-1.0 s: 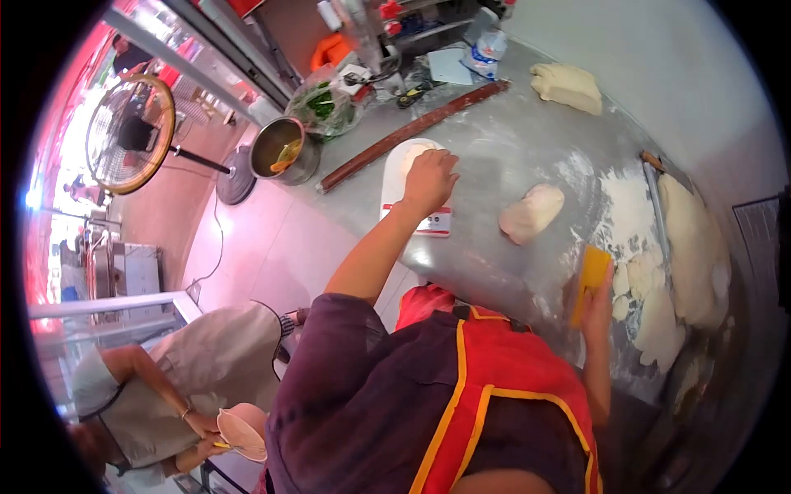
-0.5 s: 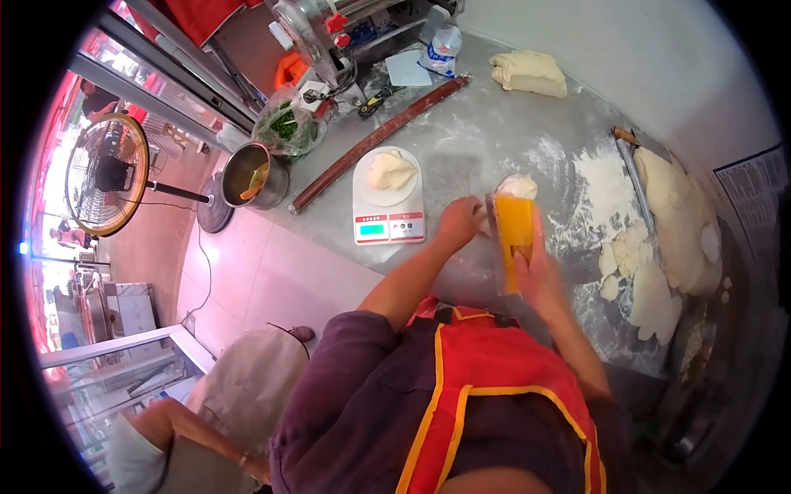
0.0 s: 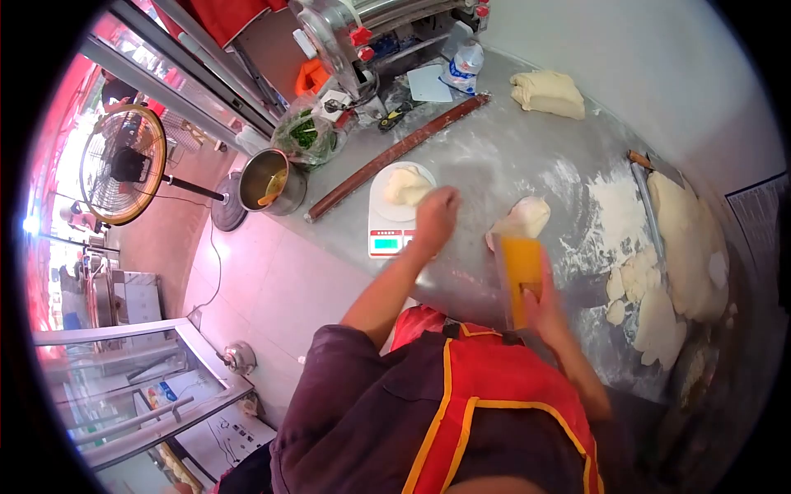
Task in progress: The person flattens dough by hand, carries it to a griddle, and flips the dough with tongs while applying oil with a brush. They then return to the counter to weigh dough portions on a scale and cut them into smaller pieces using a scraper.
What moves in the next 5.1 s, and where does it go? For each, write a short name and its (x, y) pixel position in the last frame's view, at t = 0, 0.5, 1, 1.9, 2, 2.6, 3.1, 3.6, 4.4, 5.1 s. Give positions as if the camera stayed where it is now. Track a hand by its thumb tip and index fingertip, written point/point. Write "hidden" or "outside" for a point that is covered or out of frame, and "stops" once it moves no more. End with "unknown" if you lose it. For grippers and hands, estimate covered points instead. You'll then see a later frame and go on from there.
yellow dough scraper: (519, 278) (556, 279) (551, 236) (512, 217) (512, 214) (545, 233) (548, 248) (522, 230) (528, 236) (552, 240)
rounded dough portion: (405, 186) (421, 185) (474, 141) (470, 149) stops
oblong dough portion: hidden hidden hidden (496, 250) (463, 226) (398, 189) (398, 189) (398, 189) (398, 189) (473, 233)
left hand: (459, 200)/(456, 196) (432, 186)/(422, 170) (486, 160)/(486, 140) (494, 246)/(484, 228) (460, 222)/(451, 209) (466, 217)/(461, 198) (514, 224)/(508, 213) (506, 227)/(499, 219) (504, 228)/(498, 219) (477, 242)/(468, 221)
right hand: (527, 292)/(543, 249) (561, 294)/(587, 256) (563, 268)/(572, 231) (530, 240)/(525, 202) (530, 239)/(525, 202) (553, 252)/(567, 213) (554, 264)/(573, 225) (533, 258)/(538, 216) (539, 254)/(547, 210) (560, 259)/(577, 218)

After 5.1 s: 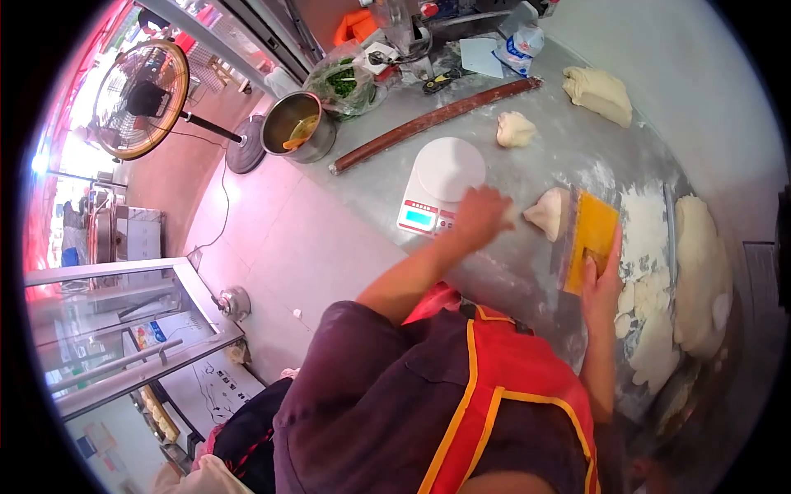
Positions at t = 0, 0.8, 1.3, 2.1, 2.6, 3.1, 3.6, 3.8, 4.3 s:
yellow dough scraper: (590, 242) (585, 252) (585, 253) (583, 262) (590, 266) (578, 258) (562, 234) (560, 235) (581, 222)
oblong dough portion: (507, 216) (522, 254) (511, 249) (516, 251) (509, 225) (456, 175) stops
left hand: (510, 226)/(505, 203) (522, 269)/(527, 236) (469, 258)/(461, 229) (503, 271)/(513, 238) (502, 236)/(501, 214) (493, 202)/(501, 179) (537, 221)/(532, 209) stops
right hand: (593, 263)/(618, 226) (590, 271)/(615, 236) (589, 271)/(616, 237) (588, 280)/(615, 245) (593, 287)/(621, 255) (581, 277)/(608, 242) (567, 260)/(584, 222) (566, 262)/(581, 223) (570, 270)/(585, 228)

